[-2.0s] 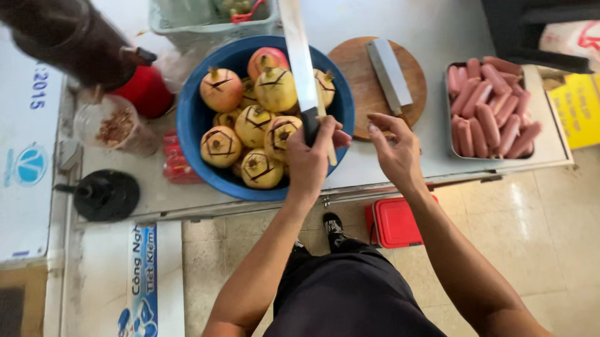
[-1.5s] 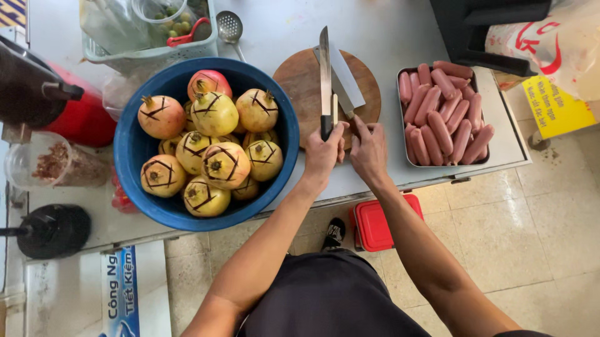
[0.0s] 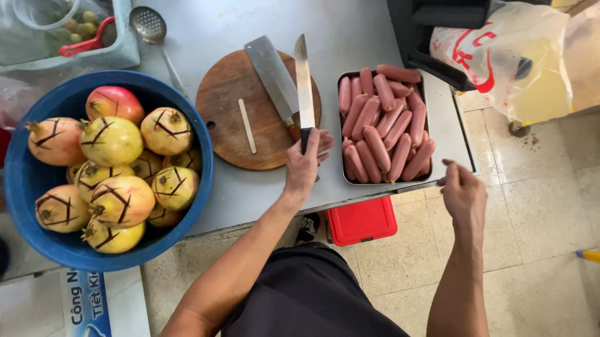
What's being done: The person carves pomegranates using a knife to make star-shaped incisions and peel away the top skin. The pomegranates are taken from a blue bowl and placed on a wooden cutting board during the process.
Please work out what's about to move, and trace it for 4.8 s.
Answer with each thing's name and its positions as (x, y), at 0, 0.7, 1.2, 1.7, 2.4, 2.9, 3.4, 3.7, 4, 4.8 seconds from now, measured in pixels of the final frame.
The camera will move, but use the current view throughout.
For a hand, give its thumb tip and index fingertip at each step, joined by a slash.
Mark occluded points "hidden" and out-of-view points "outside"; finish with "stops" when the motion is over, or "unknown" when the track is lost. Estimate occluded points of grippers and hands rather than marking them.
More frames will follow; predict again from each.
long knife with black handle: (305, 94) (305, 58) (278, 28) (229, 83) (264, 82) (190, 106) (84, 166) (78, 191) (78, 188) (71, 197)
metal tray of sausages: (384, 126) (365, 74) (348, 36) (288, 44) stops
yellow scored pomegranate: (112, 141) (112, 141) (112, 141) (112, 141) (93, 128) (2, 99) outside outside outside (2, 181)
left hand: (314, 131)/(326, 133) (327, 81)/(327, 77) (297, 50)/(313, 59) (173, 124)/(138, 97) (141, 158)/(123, 116) (24, 135)/outside outside outside outside outside
right hand: (454, 164)/(448, 160) (416, 109)/(405, 103) (351, 94)/(337, 95) (241, 122)/(248, 125) (271, 121)/(286, 119) (204, 140)/(211, 118) (123, 189)/(107, 164) (123, 208)/(106, 186) (126, 206)/(113, 184) (114, 217)/(100, 193)

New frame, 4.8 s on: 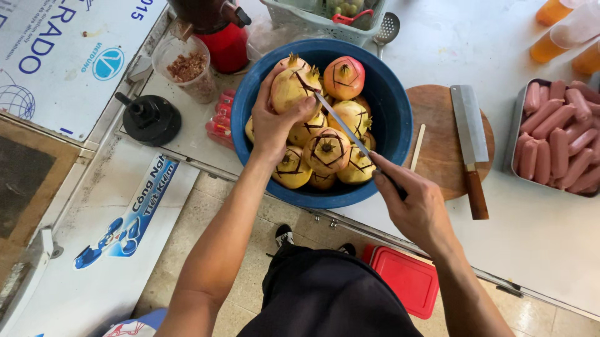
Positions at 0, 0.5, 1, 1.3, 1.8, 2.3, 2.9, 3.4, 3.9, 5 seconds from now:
long knife with black handle: (354, 139) (354, 138) (368, 139) (367, 131) (368, 139) (343, 132) (365, 95) (348, 45) (389, 57) (517, 190)
yellow scored pomegranate: (295, 92) (292, 91) (293, 89) (294, 91) (296, 93) (289, 95) (288, 98) (304, 105) (306, 103) (432, 138)
pomegranate crown piece: hidden hidden hidden hidden hidden hidden hidden (324, 87) (362, 85) (548, 240)
left hand: (311, 101)/(288, 65) (311, 99)/(284, 68) (317, 106)/(284, 65) (315, 106)/(283, 65) (318, 111)/(287, 66) (316, 106)/(277, 72) (310, 110)/(277, 75) (321, 124)/(296, 80) (310, 123)/(296, 77) (450, 140)/(450, 115)
right hand: (377, 175)/(375, 151) (375, 177)/(374, 150) (392, 173)/(387, 151) (395, 165)/(391, 145) (385, 167)/(382, 143) (367, 172)/(366, 148) (368, 146)/(371, 132) (330, 79)/(336, 67) (380, 79)/(373, 85) (494, 206)/(520, 202)

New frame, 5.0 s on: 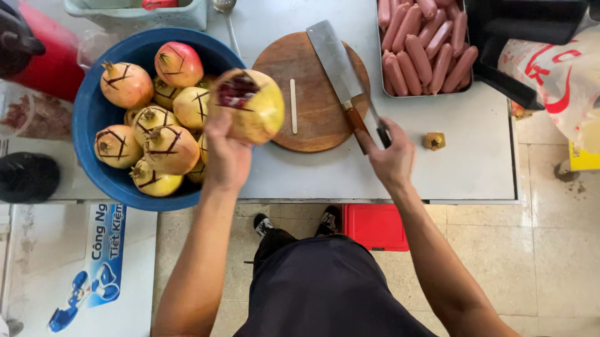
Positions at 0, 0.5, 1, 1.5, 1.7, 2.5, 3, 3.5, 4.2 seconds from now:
long knife with black handle: (372, 108) (364, 83) (327, 120) (322, 118) (324, 124) (350, 141) (338, 122) (332, 123) (343, 156)
yellow scored pomegranate: (247, 106) (302, 121) (302, 107) (307, 106) (307, 105) (292, 77) (310, 98) (313, 98) (292, 76)
left hand: (222, 111)/(234, 80) (320, 145)/(293, 98) (313, 136)/(295, 79) (316, 135)/(298, 80) (315, 134)/(298, 79) (294, 101)/(282, 58) (321, 132)/(299, 69) (323, 129)/(303, 67) (292, 98)/(272, 60)
right hand: (360, 133)/(380, 117) (368, 116)/(378, 101) (340, 165)/(340, 139) (333, 160)/(336, 136) (336, 166)/(338, 142) (359, 181)/(361, 159) (347, 165)/(350, 141) (344, 168)/(347, 144) (353, 189)/(354, 167)

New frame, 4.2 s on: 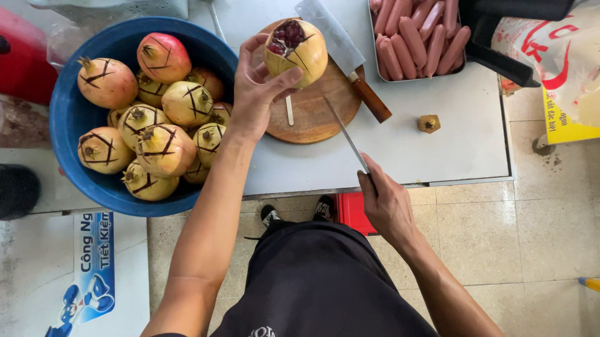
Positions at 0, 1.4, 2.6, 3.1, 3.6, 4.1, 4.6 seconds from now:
long knife with black handle: (349, 140) (327, 85) (332, 100) (329, 85) (348, 131) (342, 109) (331, 104)
yellow scored pomegranate: (295, 53) (316, 82) (309, 74) (319, 85) (284, 48) (296, 66) (304, 68)
left hand: (296, 78)/(272, 36) (331, 116)/(308, 51) (318, 114)/(297, 44) (328, 122)/(309, 55) (278, 76)/(260, 25) (308, 103)/(279, 36) (315, 108)/(292, 39)
right hand: (360, 175)/(360, 152) (342, 137)/(343, 109) (344, 147)/(345, 121) (344, 137)/(345, 111) (357, 170)/(359, 147) (352, 154)/(352, 128) (342, 151)/(344, 125)

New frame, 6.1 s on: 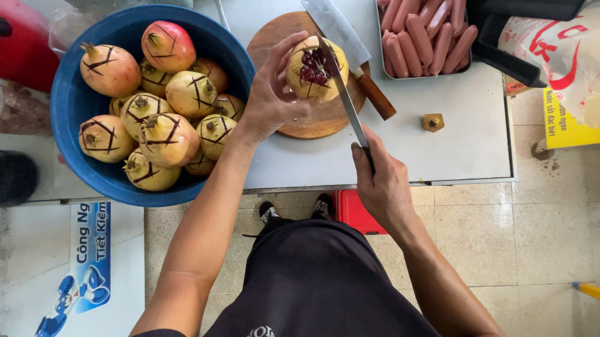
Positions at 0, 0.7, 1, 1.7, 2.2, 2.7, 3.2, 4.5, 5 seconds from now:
long knife with black handle: (346, 101) (337, 84) (353, 133) (338, 109) (429, 101) (507, 130) (353, 90) (336, 132) (420, 164)
yellow scored pomegranate: (317, 70) (323, 77) (298, 47) (274, 50) (356, 107) (446, 118) stops
pink-yellow scored pomegranate: (169, 139) (169, 139) (169, 139) (169, 139) (169, 139) (169, 139) hidden (259, 89) (358, 109)
left hand: (321, 106)/(305, 35) (324, 111)/(312, 43) (293, 78)/(280, 20) (287, 84)/(250, 10) (372, 131)/(355, 80) (452, 146)/(454, 97) (207, 99)/(161, 71) (264, 132)/(246, 68) (375, 139)/(371, 88)
right hand: (355, 148)/(357, 122) (351, 140)/(354, 112) (361, 167)/(364, 142) (347, 144)/(356, 117) (417, 135)/(430, 120) (483, 165)/(496, 151) (354, 130)/(363, 104) (366, 162)/(355, 134) (427, 187)/(427, 166)

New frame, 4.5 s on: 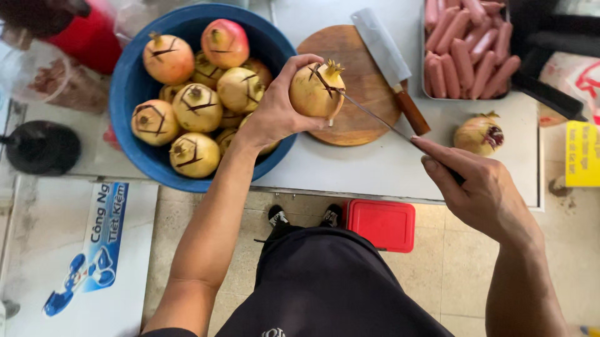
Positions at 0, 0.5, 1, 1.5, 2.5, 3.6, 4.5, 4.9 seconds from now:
long knife with black handle: (398, 134) (468, 177) (474, 189) (442, 146) (410, 121) (416, 113) (407, 98) (408, 153)
pink-yellow scored pomegranate: (317, 90) (400, 122) (404, 134) (380, 122) (382, 110) (377, 92) (382, 101) (367, 70)
pomegranate crown piece: hidden (438, 104) (468, 116) stops
left hand: (327, 126)/(323, 65) (424, 150)/(426, 101) (426, 160)/(424, 109) (401, 147)/(398, 95) (394, 140)/(394, 83) (396, 124)/(390, 58) (397, 130)/(393, 65) (377, 92)/(358, 47)
right hand: (425, 164)/(417, 138) (475, 200)/(474, 181) (485, 207)/(468, 196) (435, 184)/(441, 167) (409, 163)/(417, 140) (415, 160)/(423, 136) (408, 149)/(418, 124) (410, 186)/(419, 163)

